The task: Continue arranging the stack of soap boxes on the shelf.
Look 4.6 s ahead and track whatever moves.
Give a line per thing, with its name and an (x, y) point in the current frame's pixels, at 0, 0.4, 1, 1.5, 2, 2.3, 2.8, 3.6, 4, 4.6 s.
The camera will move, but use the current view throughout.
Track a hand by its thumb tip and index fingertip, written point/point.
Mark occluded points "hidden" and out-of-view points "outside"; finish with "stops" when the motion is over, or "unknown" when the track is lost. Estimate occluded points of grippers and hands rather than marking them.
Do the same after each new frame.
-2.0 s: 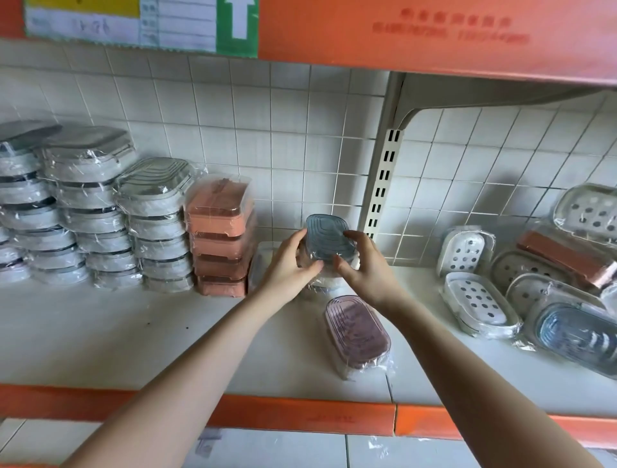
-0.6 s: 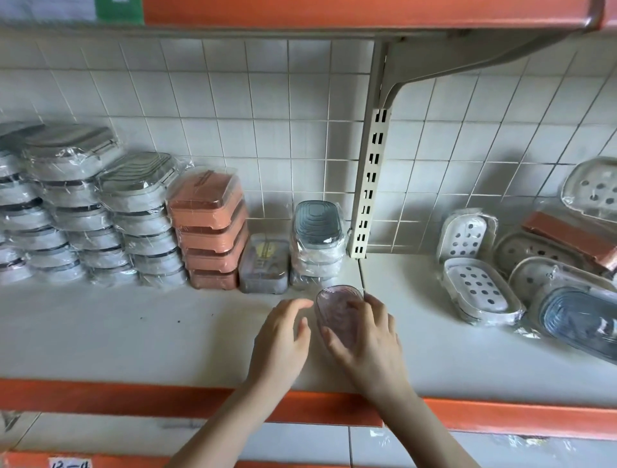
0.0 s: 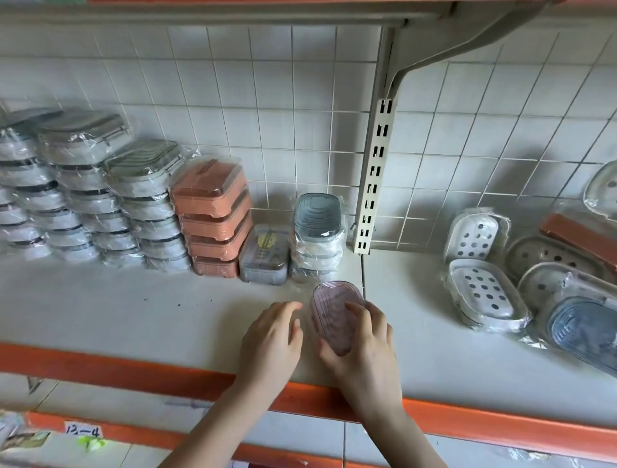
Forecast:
purple-lidded soap box: (338, 317) (314, 312) (195, 309) (66, 311) (12, 299) (13, 275) (10, 264) outside outside outside
left hand: (294, 324)/(298, 311) (252, 330)/(255, 314) (114, 357)/(117, 333) outside outside outside outside outside outside outside
right hand: (315, 339)/(345, 306) (301, 341)/(322, 300) (172, 347)/(202, 296) (25, 348)/(65, 297) outside/(21, 282) outside/(18, 263) outside/(16, 254) outside outside outside

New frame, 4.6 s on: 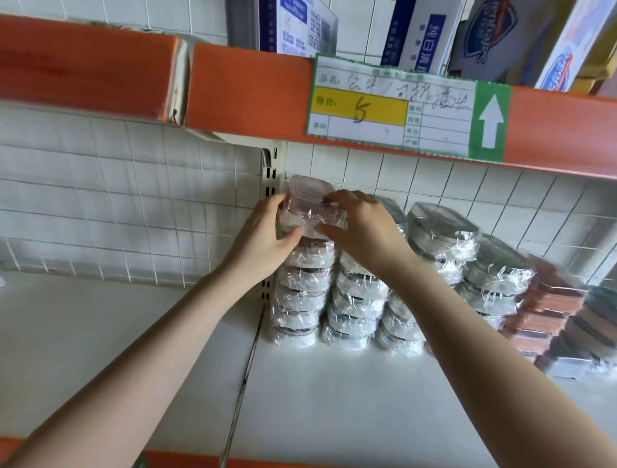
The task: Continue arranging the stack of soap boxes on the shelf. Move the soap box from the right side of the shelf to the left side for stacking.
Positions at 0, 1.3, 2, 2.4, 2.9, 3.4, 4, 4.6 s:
purple-lidded soap box: (310, 205) (312, 213) (320, 217) (320, 217) hidden hidden hidden hidden
left hand: (301, 226)/(284, 191) (283, 240)/(289, 227) (375, 354)/(378, 344) (536, 429)/(526, 403) outside outside outside outside
right hand: (318, 228)/(324, 199) (328, 237)/(330, 233) (428, 352)/(426, 336) (610, 454)/(603, 426) outside outside outside outside

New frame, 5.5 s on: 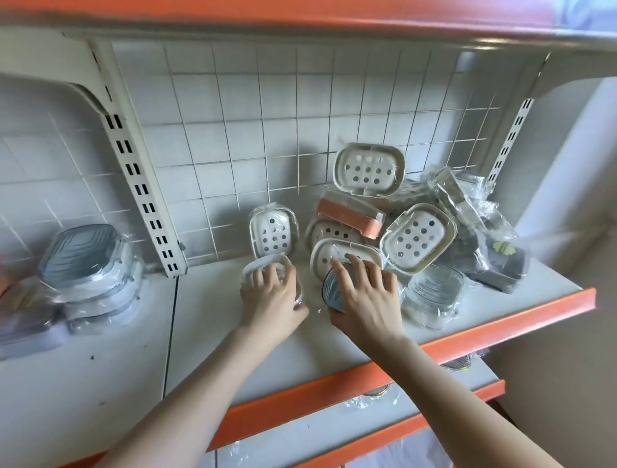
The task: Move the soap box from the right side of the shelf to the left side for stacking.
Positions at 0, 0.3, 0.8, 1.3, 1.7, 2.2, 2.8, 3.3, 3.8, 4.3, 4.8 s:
green-lidded soap box: (270, 277) (255, 279) (217, 306) (206, 325) (207, 316) (207, 326) (118, 348) outside outside outside outside
blue-lidded soap box: (355, 290) (338, 293) (295, 307) (290, 316) (291, 311) (290, 309) (222, 321) (85, 362) (75, 369) (86, 371) (79, 373)
left hand: (301, 310)/(287, 265) (265, 305)/(253, 269) (179, 317)/(185, 296) (175, 327)/(170, 324) (238, 312)/(196, 293) (224, 333)/(198, 312) (127, 369)/(114, 343) outside outside outside (30, 410)/(59, 374)
right hand: (337, 317)/(340, 265) (319, 316)/(329, 267) (266, 308)/(292, 272) (269, 321)/(287, 280) (268, 315)/(291, 281) (269, 312)/(293, 285) (197, 326)/(228, 289) (54, 367)/(102, 320) (43, 370)/(94, 329) (66, 369)/(108, 330) (79, 433)/(126, 340)

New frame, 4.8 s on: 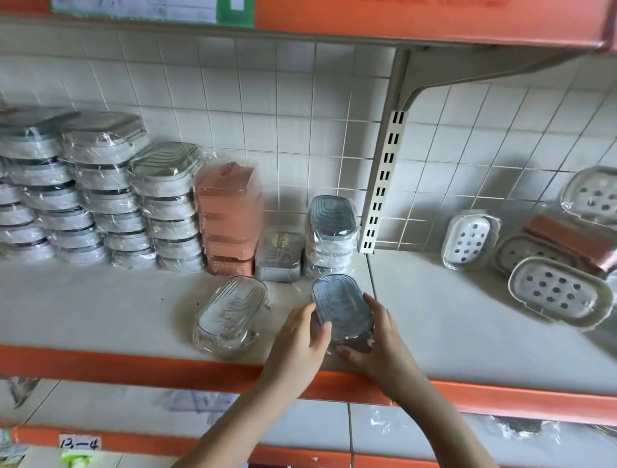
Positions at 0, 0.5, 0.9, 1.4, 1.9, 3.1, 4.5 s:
green-lidded soap box: (231, 314) (231, 314) (231, 314) (231, 314) (231, 314) (212, 315) (132, 141)
blue-lidded soap box: (341, 308) (350, 242) (337, 211) stops
left hand: (331, 323)/(319, 304) (334, 268)/(324, 236) (322, 227)/(311, 197) (320, 215)/(311, 196) (288, 239)/(293, 219) (210, 319)/(202, 284) (128, 160)/(116, 125)
right hand: (333, 352)/(362, 295) (350, 283)/(374, 234) (341, 243)/(355, 205) (340, 230)/(359, 201) (350, 246)/(359, 222) (191, 359)/(245, 294) (112, 160)/(155, 123)

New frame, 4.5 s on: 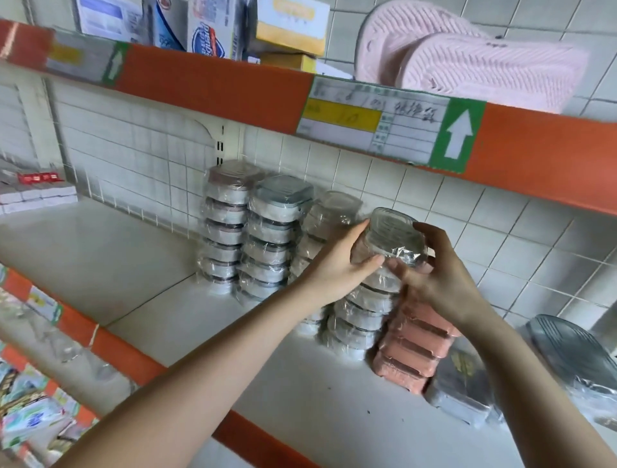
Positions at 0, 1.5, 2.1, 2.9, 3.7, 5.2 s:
left hand: (385, 257)/(374, 217) (379, 344)/(391, 342) outside/(525, 457) outside outside outside
right hand: (385, 260)/(408, 223) (440, 292)/(446, 280) outside/(564, 460) outside outside outside

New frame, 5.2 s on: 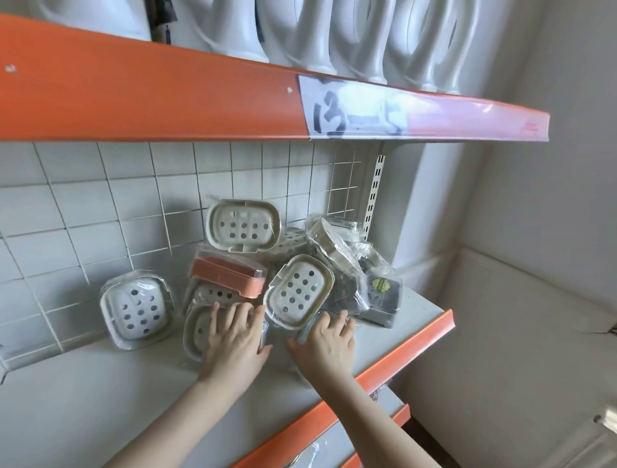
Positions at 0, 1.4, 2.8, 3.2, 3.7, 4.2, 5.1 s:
pale green-lidded soap box: (222, 333) (121, 402) (97, 383) (28, 393) outside outside outside
pale green-lidded soap box: (318, 340) (247, 389) (268, 309) (182, 323) (16, 398) (66, 431) (79, 427)
left hand: (266, 360)/(258, 316) (81, 419)/(83, 396) (121, 408)/(75, 383) (49, 423)/outside outside outside outside
right hand: (290, 333)/(326, 312) (216, 392)/(251, 360) (240, 336)/(277, 290) (164, 357)/(199, 296) outside/(45, 360) (37, 462)/(89, 410) outside

